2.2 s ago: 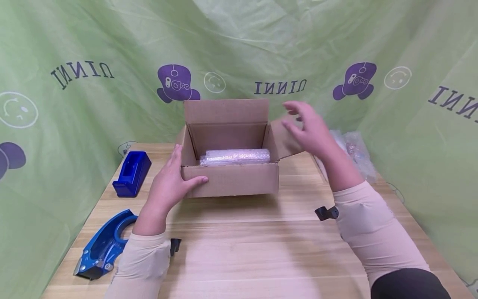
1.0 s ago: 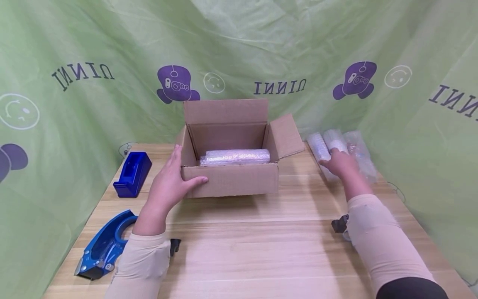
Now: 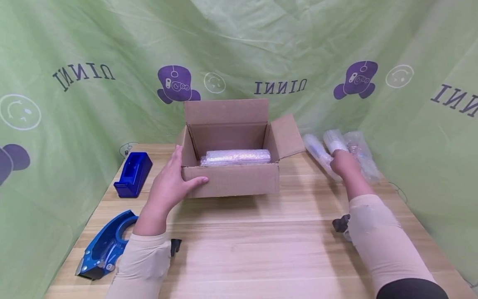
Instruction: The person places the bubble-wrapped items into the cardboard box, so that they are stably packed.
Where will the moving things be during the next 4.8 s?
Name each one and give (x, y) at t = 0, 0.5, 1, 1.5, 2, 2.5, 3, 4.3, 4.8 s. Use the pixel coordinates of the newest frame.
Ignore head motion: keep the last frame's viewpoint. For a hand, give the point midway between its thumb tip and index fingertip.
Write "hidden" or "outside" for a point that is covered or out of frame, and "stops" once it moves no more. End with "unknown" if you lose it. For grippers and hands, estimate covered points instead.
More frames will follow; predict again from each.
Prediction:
bubble-wrapped blue item: (321, 143) (319, 131) (313, 108) (287, 99) (248, 112) (231, 130) (229, 142) (233, 145) (233, 145)

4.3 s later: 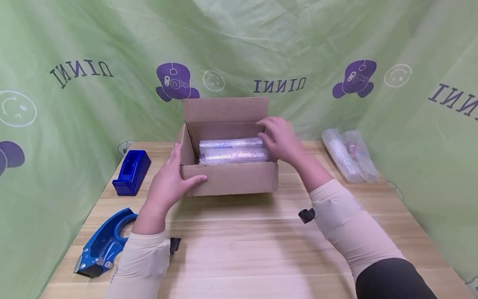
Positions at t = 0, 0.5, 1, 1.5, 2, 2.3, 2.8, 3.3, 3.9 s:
bubble-wrapped white item: (341, 154) (341, 154) (341, 154) (336, 152) (331, 152) (329, 140) (319, 116) (297, 102) (247, 113)
right hand: (260, 128) (330, 115) (343, 151) (348, 154) (348, 153) (345, 143) (342, 121) (321, 106) (274, 112)

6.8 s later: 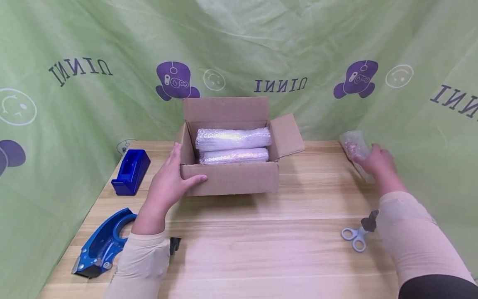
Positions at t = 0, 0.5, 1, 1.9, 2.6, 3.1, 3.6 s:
bubble-wrapped pink item: (358, 153) (358, 153) (360, 155) (347, 135) (331, 107) (296, 109) hidden
right hand: (366, 148) (368, 169) (376, 170) (373, 147) (365, 121) (332, 118) unknown

